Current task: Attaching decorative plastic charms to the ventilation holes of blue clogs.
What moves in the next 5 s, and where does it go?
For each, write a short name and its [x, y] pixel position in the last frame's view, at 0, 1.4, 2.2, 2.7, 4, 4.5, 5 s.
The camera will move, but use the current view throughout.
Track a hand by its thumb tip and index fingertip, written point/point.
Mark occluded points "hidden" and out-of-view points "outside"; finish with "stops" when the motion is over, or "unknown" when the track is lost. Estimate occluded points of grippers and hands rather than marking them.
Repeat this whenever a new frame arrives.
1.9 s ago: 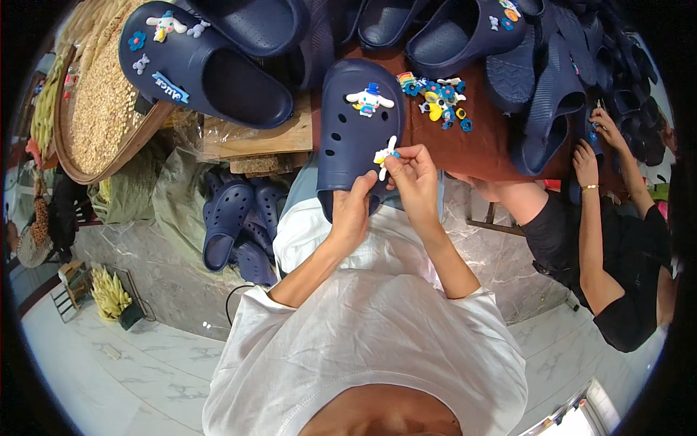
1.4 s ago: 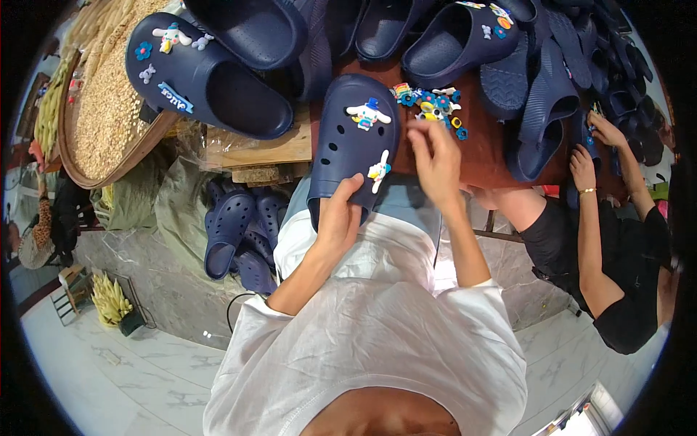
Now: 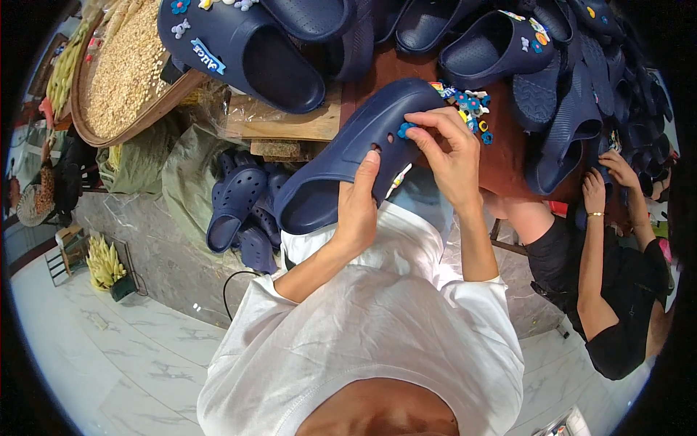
navy blue clog with bunny charms: [357, 153] [371, 151] [370, 147] [361, 151] [382, 138] stops
white and yellow bunny charm: [399, 180] [391, 179] [395, 175] [391, 186] [398, 172] [399, 165] [399, 166]
blue flower charm: [405, 131] [382, 121] [384, 118] [397, 120] [385, 120] [380, 110] [381, 110]
small round blue charm: hidden hidden hidden hidden [469, 134] [471, 135] [416, 130]
left hand: [372, 152]/[380, 135] [344, 142]/[362, 134] [343, 144]/[363, 132] [358, 148]/[370, 140] [369, 134]/[371, 129] [364, 132]/[372, 124] [370, 144]/[374, 130]
right hand: [412, 130]/[414, 119] [412, 121]/[414, 111] [474, 117]/[481, 112] [388, 143]/[384, 132] [460, 141]/[473, 135] [470, 139]/[478, 137] [418, 135]/[425, 128]

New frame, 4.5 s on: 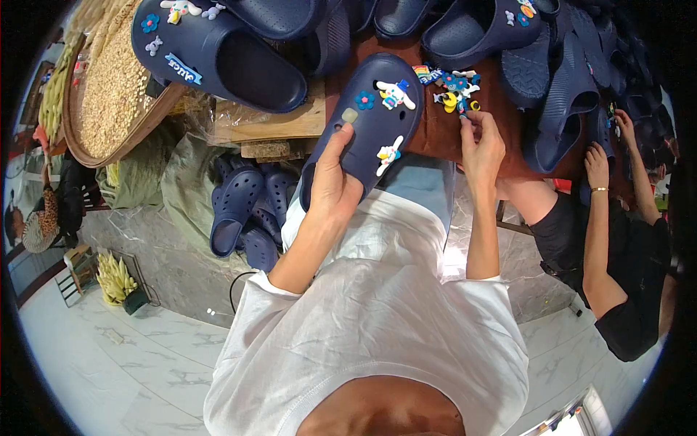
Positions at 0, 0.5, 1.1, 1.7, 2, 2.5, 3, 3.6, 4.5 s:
navy blue clog with bunny charms: [365, 129] [365, 128] [367, 129] [369, 126] [367, 126] [371, 126] [350, 133] [350, 129] [351, 126]
white and yellow bunny charm: [389, 155] [389, 156] [389, 160] [388, 156] [390, 156] [392, 160] hidden hidden [374, 158]
blue flower charm: [364, 100] [365, 100] [367, 106] [360, 103] [364, 102] [371, 106] [393, 112] [384, 115] [361, 105]
grey square charm: [350, 114] [350, 116] [351, 121] [345, 118] [351, 117] [355, 122] [376, 128] [365, 130] [344, 119]
small round blue charm: [463, 117] [404, 116] [405, 122] [402, 117] [405, 117] [408, 120] hidden hidden [397, 124]
small yellow charm: hidden hidden hidden hidden hidden hidden [366, 148] [351, 144] [331, 128]
left hand: [348, 124]/[358, 115] [356, 136]/[360, 121] [357, 141]/[362, 124] [325, 140]/[349, 123] [320, 143]/[347, 123] [323, 149]/[348, 130] [344, 161]/[359, 141] [353, 152]/[347, 133] [331, 127]/[336, 121]
right hand: [462, 121]/[471, 118] [406, 122]/[413, 113] [404, 122]/[424, 95] [436, 117]/[440, 104] [477, 113]/[477, 99] [476, 108]/[477, 103] [376, 151]/[376, 142] [368, 154]/[361, 139] [407, 122]/[404, 111]

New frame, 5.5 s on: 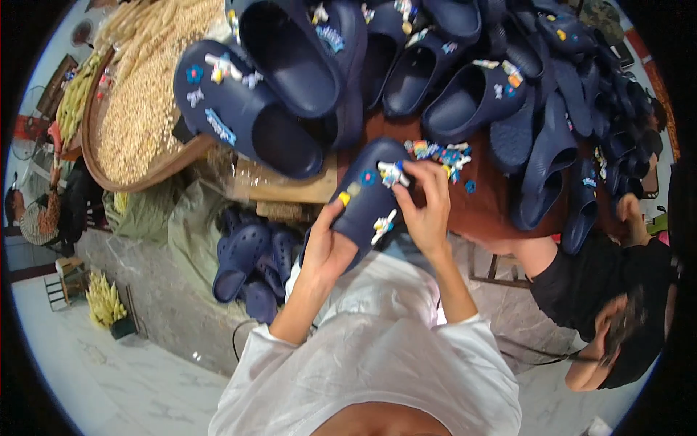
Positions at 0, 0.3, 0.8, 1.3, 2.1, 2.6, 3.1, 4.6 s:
navy blue clog with bunny charms: [363, 198] [365, 199] [403, 144] [457, 26] outside hidden hidden hidden
navy blue clog: [241, 261] [241, 261] [241, 261] [241, 261] [241, 261] [241, 261] [241, 261] [368, 214]
white and yellow bunny charm: [383, 226] [384, 221] [427, 171] [496, 2] hidden hidden hidden hidden
blue flower charm: [368, 177] [363, 170] [390, 104] outside hidden hidden hidden hidden
grey square charm: [354, 189] [350, 185] [373, 123] outside hidden hidden hidden hidden
small round blue charm: [398, 188] [398, 186] [442, 122] hidden hidden hidden hidden hidden
small yellow charm: [344, 198] [340, 196] [362, 139] outside hidden hidden hidden hidden
left hand: [338, 200]/[356, 189] [339, 208]/[355, 190] [359, 156]/[387, 138] [344, 211]/[347, 189] [329, 241]/[330, 226] [266, 261]/[258, 254] [241, 262]/[240, 264] [357, 226]/[366, 220]
right hand: [398, 188]/[409, 168] [399, 237]/[408, 225] [370, 246]/[391, 219] [467, 95]/[473, 85] outside [427, 113]/[424, 106] [402, 207]/[398, 203] [449, 159]/[468, 141]

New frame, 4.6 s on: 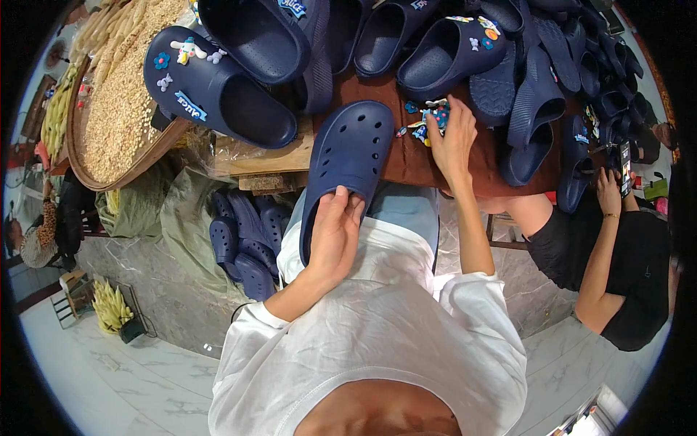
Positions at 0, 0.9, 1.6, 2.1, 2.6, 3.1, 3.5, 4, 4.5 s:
navy blue clog: [346, 174] [349, 152] hidden hidden hidden [323, 200] [329, 191] [338, 177] [345, 165]
rainbow charm: hidden hidden [372, 96] [377, 111] [383, 143] [376, 169] [364, 147] [369, 141] [373, 136]
left hand: [336, 188]/[346, 181] [344, 170]/[344, 155] unknown
right hand: [431, 117]/[449, 98] [416, 139]/[420, 129] [377, 102]/[380, 94] [386, 116]/[388, 105] [383, 147]/[389, 118] [373, 169]/[381, 134] [371, 148]/[384, 124] [404, 142]/[409, 126] [403, 151]/[408, 132]

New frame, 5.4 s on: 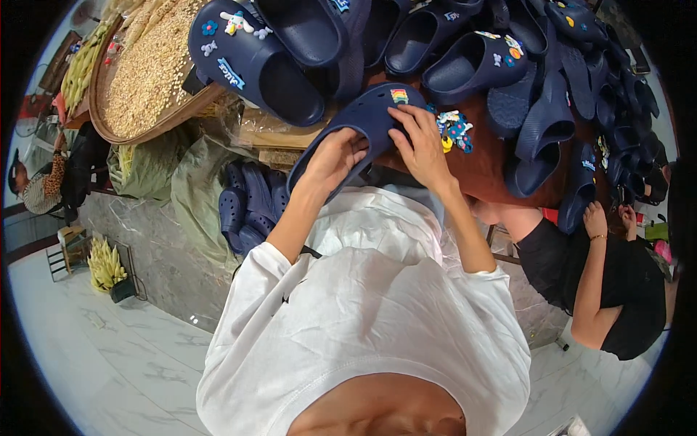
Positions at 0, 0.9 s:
left hand: [356, 129]/[367, 123] [347, 117]/[363, 106]
right hand: [394, 133]/[395, 112] [429, 136]/[429, 126]

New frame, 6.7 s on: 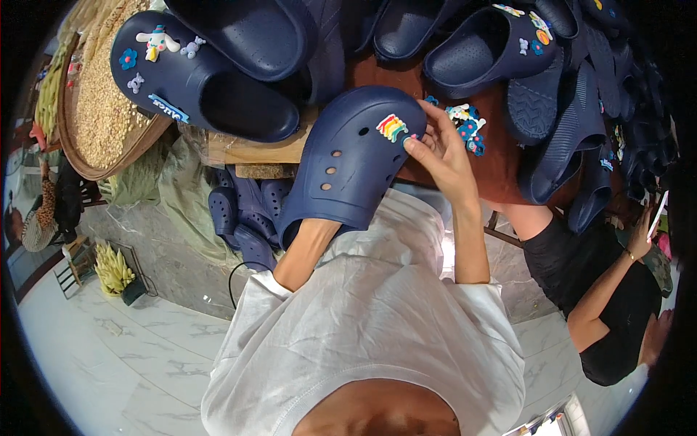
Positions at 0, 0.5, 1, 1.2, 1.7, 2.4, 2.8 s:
blue flower charm: [432, 101] [432, 101] [432, 101] [432, 101] [427, 103] [380, 148] [385, 149]
right hand: [401, 144]/[416, 105] [403, 147]/[416, 115] [435, 125]/[433, 111] [427, 116]/[432, 97] [428, 112]/[436, 102] [389, 149]/[389, 136] [391, 153]/[396, 136]

